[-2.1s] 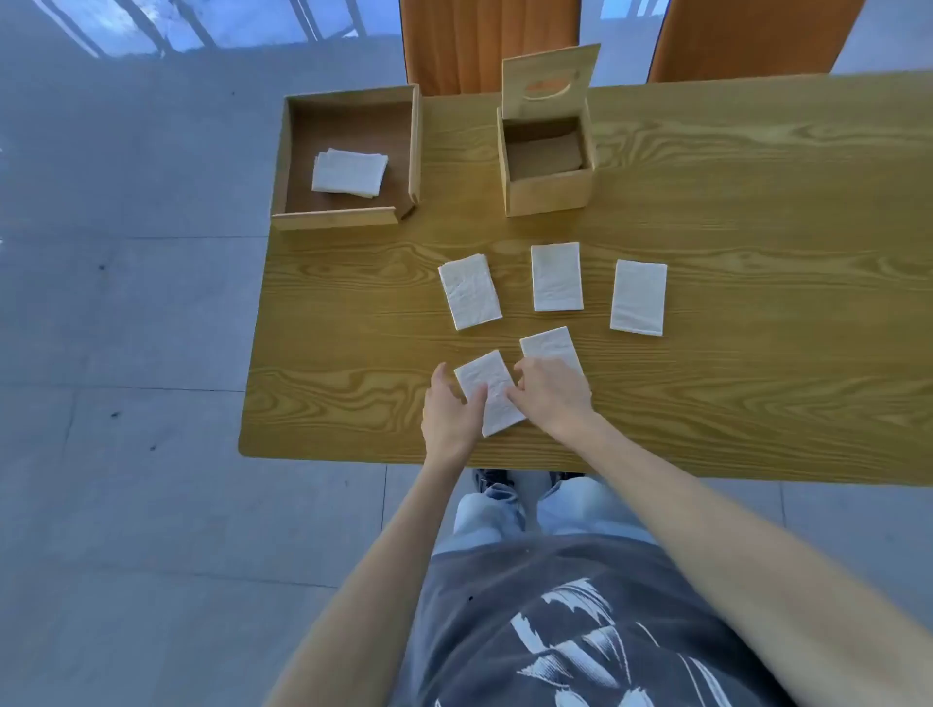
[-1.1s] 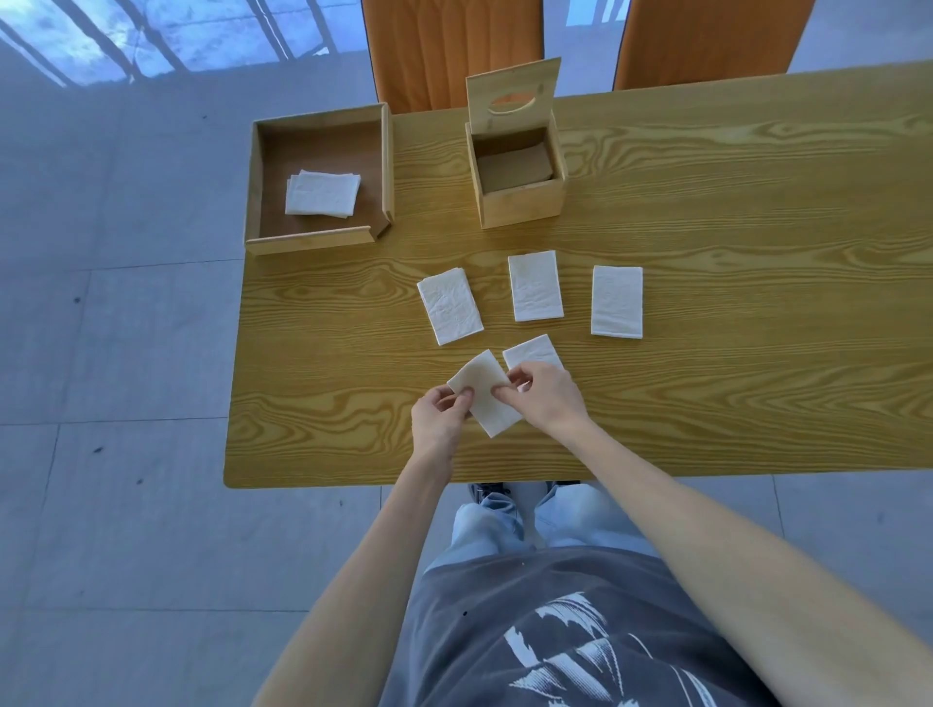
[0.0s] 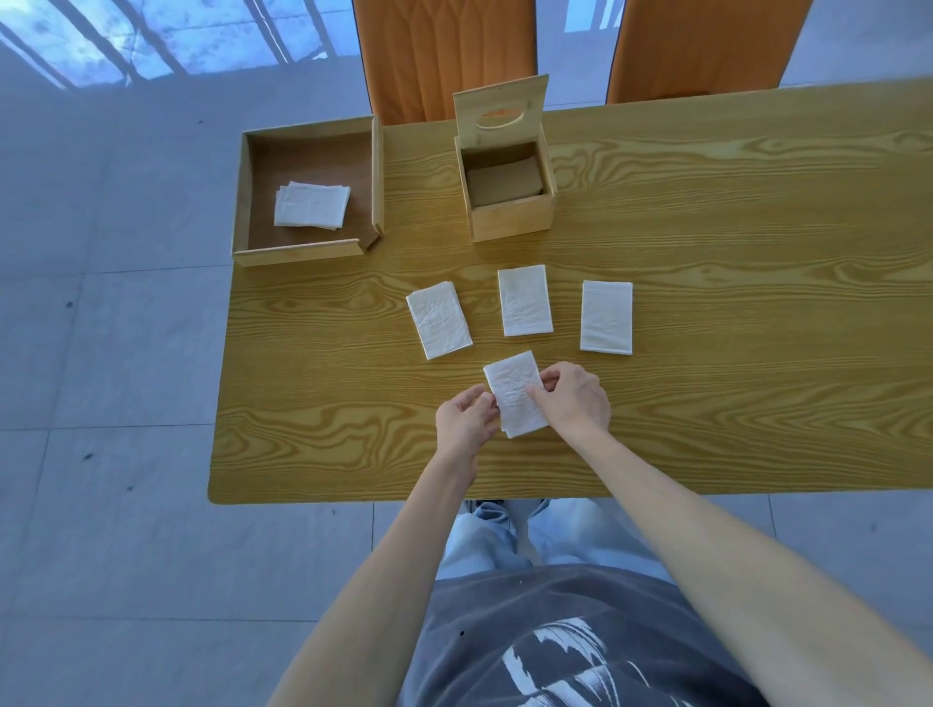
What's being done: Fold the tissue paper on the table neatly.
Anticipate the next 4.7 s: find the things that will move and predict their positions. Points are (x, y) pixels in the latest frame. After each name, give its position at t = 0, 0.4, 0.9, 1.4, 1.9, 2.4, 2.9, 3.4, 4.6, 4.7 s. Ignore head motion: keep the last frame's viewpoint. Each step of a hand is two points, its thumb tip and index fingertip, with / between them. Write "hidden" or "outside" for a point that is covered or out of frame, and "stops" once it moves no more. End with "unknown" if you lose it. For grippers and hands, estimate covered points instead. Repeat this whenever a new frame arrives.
folded white tissue: (606, 316) (606, 316) (604, 312) (566, 338) (530, 393) (525, 391) (517, 387) (507, 384) hidden hidden
folded white tissue: (525, 300) (525, 300) (525, 300) (525, 300) (525, 300) (525, 300) (524, 300) (524, 301) (493, 389) (490, 393)
left hand: (487, 398)/(482, 391) (499, 392)/(482, 385) (508, 385)/(490, 384) (511, 390)/(497, 387) (500, 392)/(501, 391) (509, 393)/(497, 386) (493, 390)/(485, 385) (485, 385)/(476, 380) (471, 402)/(461, 395) (469, 405)/(459, 398)
right hand: (530, 379)/(542, 376) (586, 334)/(598, 331) (599, 324)/(622, 325) (581, 350)/(588, 342) (544, 398)/(552, 393) (543, 382)/(556, 379) (534, 310)/(551, 303) (531, 308)/(552, 310) (511, 399)/(517, 383) (507, 402)/(513, 387)

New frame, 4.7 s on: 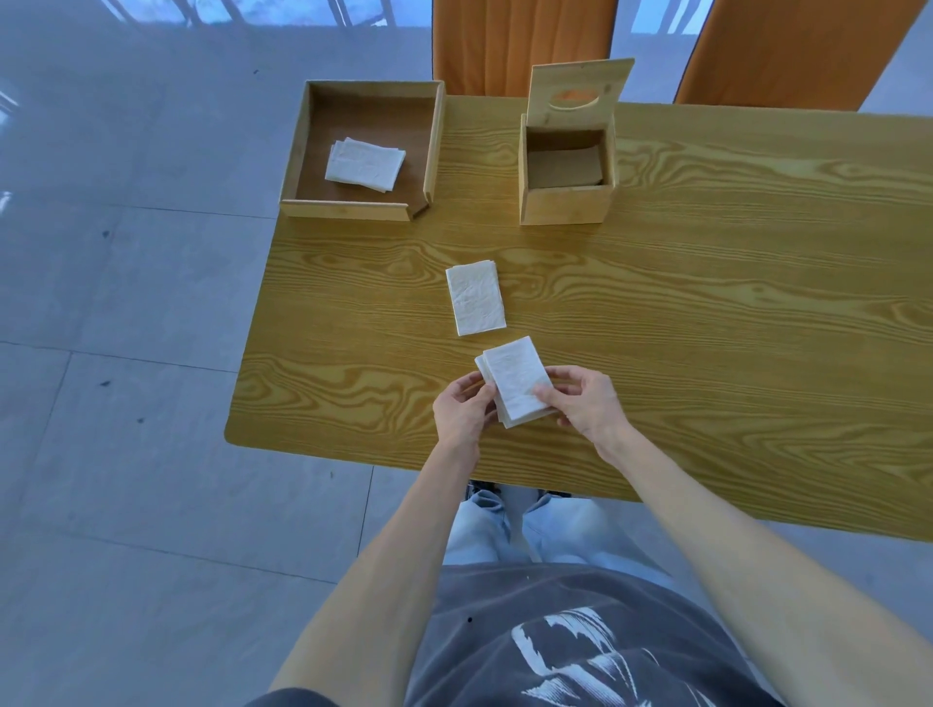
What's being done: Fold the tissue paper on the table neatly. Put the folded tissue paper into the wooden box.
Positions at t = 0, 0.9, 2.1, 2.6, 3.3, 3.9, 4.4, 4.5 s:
folded white tissue: (518, 378) (479, 380) (466, 382) hidden hidden hidden hidden hidden
folded white tissue: (475, 297) (476, 297) (492, 304) (470, 380) (492, 351) (540, 357) (547, 322) (555, 298)
left hand: (496, 386)/(486, 377) (463, 384)/(446, 376) (443, 382)/(434, 377) (443, 381)/(434, 377) (494, 364)/(483, 343) (511, 369)/(513, 338) (528, 322)/(522, 313) (537, 296)/(534, 286)
right hand: (535, 388)/(542, 375) (490, 320)/(506, 314) (507, 330)/(513, 325) (494, 400)/(500, 395) (507, 379)/(517, 351) (561, 363)/(559, 340) (576, 321)/(574, 309) (581, 290)/(581, 275)

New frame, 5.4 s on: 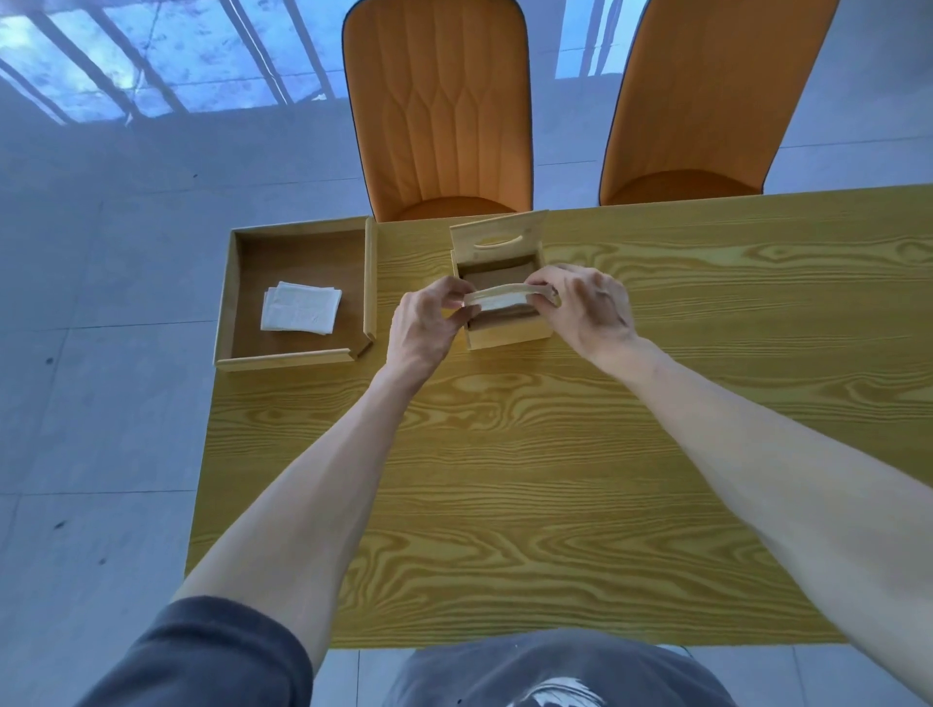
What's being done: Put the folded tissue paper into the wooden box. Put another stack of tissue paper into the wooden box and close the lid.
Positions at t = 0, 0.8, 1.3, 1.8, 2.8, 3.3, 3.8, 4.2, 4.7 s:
stack of white tissues: (300, 308) (300, 308) (300, 308) (300, 308) (301, 306) (298, 314) (289, 321) (297, 325) (323, 311)
left hand: (477, 307)/(470, 293) (467, 274)/(456, 275) (403, 303)/(398, 314) (295, 320)/(291, 327) (268, 299)/(256, 294) (289, 316)/(283, 312) (288, 319)/(280, 308) (267, 303)/(281, 311) (312, 323)/(309, 311)
right hand: (534, 293)/(531, 281) (539, 261)/(541, 247) (496, 282)/(501, 289) (376, 284)/(389, 293) (321, 303)/(326, 307) (311, 308)/(322, 296) (323, 319)/(312, 306) (321, 321)/(317, 314) (352, 305)/(348, 299)

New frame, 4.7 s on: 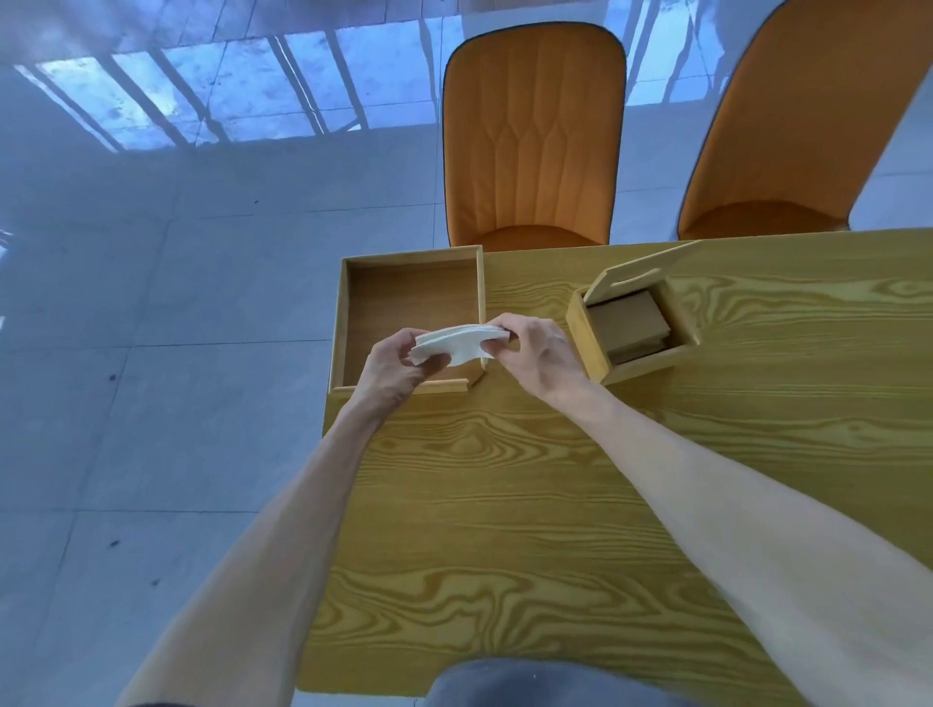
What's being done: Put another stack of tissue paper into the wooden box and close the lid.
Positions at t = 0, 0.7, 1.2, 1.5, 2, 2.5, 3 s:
stack of white tissues: (459, 344) (657, 348) (653, 326) (642, 324) stops
wooden tissue box with slotted hinged lid: (630, 331) (630, 331) (630, 331) (630, 331) (636, 331) (649, 331) (649, 332)
left hand: (451, 356)/(441, 343) (630, 344)/(608, 338) (618, 311)/(604, 318) (605, 307)/(596, 312) (604, 335)/(574, 306) (603, 279)/(579, 266) (625, 265)/(613, 278)
right hand: (492, 339)/(485, 332) (694, 336)/(694, 319) (688, 298)/(685, 302) (671, 294)/(676, 290) (680, 313)/(691, 293) (743, 241)/(727, 248) (716, 250)/(700, 270)

